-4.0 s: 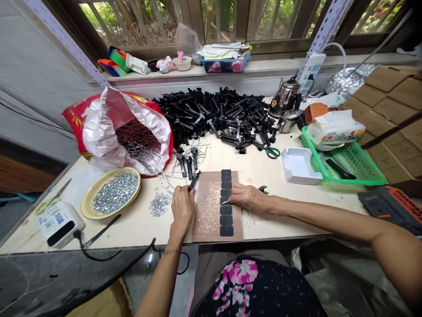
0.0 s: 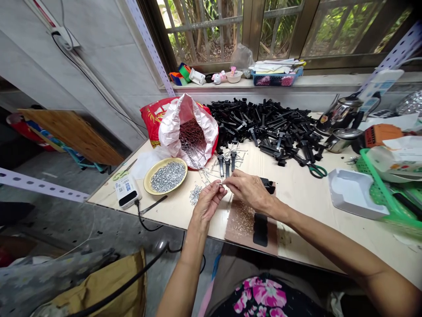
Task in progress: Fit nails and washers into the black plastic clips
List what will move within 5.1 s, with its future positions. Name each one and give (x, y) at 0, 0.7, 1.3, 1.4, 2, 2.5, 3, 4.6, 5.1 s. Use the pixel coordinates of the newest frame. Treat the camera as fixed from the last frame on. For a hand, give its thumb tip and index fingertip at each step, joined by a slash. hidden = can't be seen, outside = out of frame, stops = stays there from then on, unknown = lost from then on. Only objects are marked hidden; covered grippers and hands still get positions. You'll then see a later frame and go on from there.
black plastic clip with nail: (270, 186) (272, 182) (275, 187) (275, 185) (309, 189) (311, 183) (302, 203) hidden hidden
black plastic clip with nail: (221, 165) (221, 165) (221, 165) (221, 165) (221, 165) (221, 165) (221, 165) (223, 161) (260, 181)
left hand: (220, 185)/(219, 183) (225, 184)/(225, 183) (230, 184)/(229, 183) (231, 184)/(230, 183) (232, 187)/(234, 183) (239, 194)/(237, 187) (240, 194)/(237, 187) (195, 201)/(196, 198) (204, 203)/(205, 202)
right hand: (227, 186)/(224, 185) (234, 185)/(235, 186) (235, 186)/(236, 184) (237, 186)/(237, 186) (269, 180)/(268, 181) (272, 195)/(270, 199) (269, 203)/(267, 206) (218, 175)/(216, 178) (230, 184)/(222, 181)

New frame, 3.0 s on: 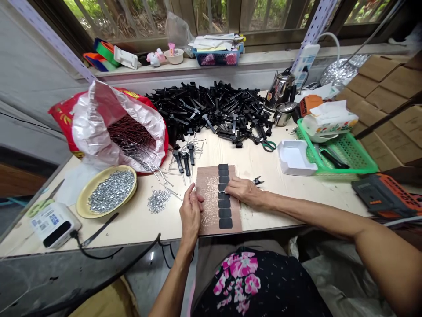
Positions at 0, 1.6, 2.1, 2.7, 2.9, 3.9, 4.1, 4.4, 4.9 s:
black plastic clip with nail: (179, 161) (177, 159) (212, 172) hidden hidden (230, 190) (231, 190) (231, 192) (233, 188)
left hand: (196, 191)/(195, 183) (149, 212)/(151, 207) (162, 210)/(165, 208) (157, 202)/(161, 203) (159, 200)/(163, 201) (177, 199)/(177, 195) (177, 198)/(180, 194) (178, 198)/(180, 194) (181, 197)/(183, 194)
right hand: (228, 190)/(229, 193) (171, 176)/(171, 179) (178, 185)/(169, 184) (180, 202)/(171, 200) (179, 202)/(168, 201) (188, 197)/(189, 197) (189, 196)/(189, 197) (189, 198)/(190, 197) (192, 196)/(195, 199)

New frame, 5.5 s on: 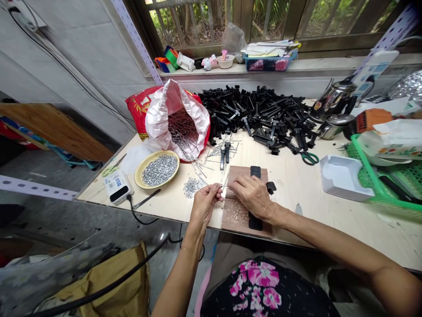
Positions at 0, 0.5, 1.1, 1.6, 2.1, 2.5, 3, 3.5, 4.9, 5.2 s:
black plastic clip with nail: (270, 188) (271, 188) (271, 193) (273, 192) (278, 194) (280, 194) (298, 178) hidden hidden hidden
black plastic clip with nail: (222, 158) (222, 158) (222, 158) (222, 158) (222, 158) (222, 158) (222, 158) (222, 158) (223, 155) (232, 159)
left hand: (222, 185)/(222, 187) (224, 186)/(223, 189) (227, 187)/(227, 192) (229, 191)/(227, 198) (233, 189)/(233, 193) (234, 190)/(234, 193) (238, 188)/(230, 177) (235, 186)/(231, 178) (199, 192)/(200, 189) (194, 195)/(196, 192)
right hand: (232, 188)/(232, 189) (232, 188)/(233, 189) (234, 191)/(234, 190) (236, 193)/(239, 196) (241, 191)/(241, 192) (243, 191)/(242, 193) (266, 174)/(264, 176) unknown

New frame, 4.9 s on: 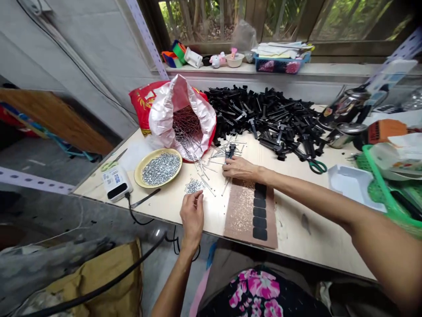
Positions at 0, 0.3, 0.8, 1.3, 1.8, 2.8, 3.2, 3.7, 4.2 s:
black plastic clip with nail: (228, 157) (237, 162) (260, 176) (265, 186) (269, 197) (274, 205) (278, 205) (288, 204) (297, 204)
left hand: (201, 196)/(202, 192) (196, 198)/(198, 194) (199, 193)/(200, 195) (212, 190)/(209, 189) (217, 191)/(216, 189) (226, 192)/(225, 191) (230, 193)/(229, 192) (236, 190)/(238, 188) (251, 195)/(249, 191)
right hand: (227, 174)/(230, 176) (223, 169)/(221, 172) (232, 181)/(223, 178) (224, 196)/(217, 192) (229, 195)/(227, 195) (234, 195)/(235, 198) (239, 197)/(240, 200) (250, 194)/(249, 196) (259, 197)/(255, 196)

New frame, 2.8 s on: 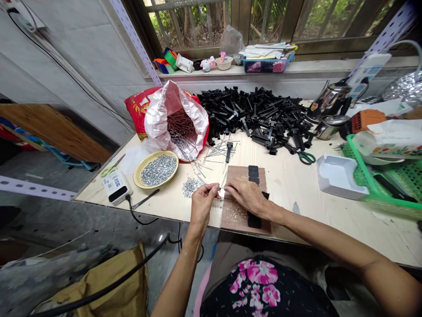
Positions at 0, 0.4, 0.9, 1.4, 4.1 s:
black plastic clip with nail: (265, 195) (270, 195) (279, 193) (288, 192) hidden
left hand: (219, 186)/(219, 185) (223, 186)/(222, 186) (228, 182)/(231, 182) (242, 186)/(241, 184) (238, 185)/(238, 180)
right hand: (227, 188)/(228, 191) (232, 190)/(233, 192) (241, 186)/(241, 188) (251, 188)/(247, 188) (342, 218)/(330, 217)

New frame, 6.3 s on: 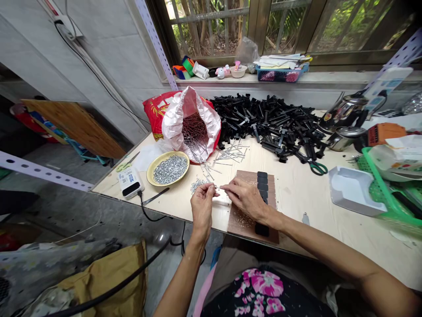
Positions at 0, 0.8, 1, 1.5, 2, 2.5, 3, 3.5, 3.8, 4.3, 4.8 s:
black plastic clip with nail: hidden (270, 202) (274, 204) (279, 204) (279, 203) (285, 201) (303, 193) (309, 180) (320, 207) hidden hidden
left hand: (214, 186)/(213, 185) (226, 188)/(224, 187) (230, 186)/(228, 186) (233, 188)/(232, 188) (234, 187)/(233, 187) (236, 185)/(238, 185) (239, 190)/(235, 183) stops
right hand: (227, 193)/(219, 189) (236, 193)/(230, 190) (237, 192)/(236, 191) (241, 191)/(243, 194) (243, 193)/(242, 193) (250, 192)/(247, 194) (270, 193)/(268, 196) (278, 187)/(274, 194) (284, 207)/(278, 210) (386, 243)/(370, 235) (274, 152)/(275, 141)

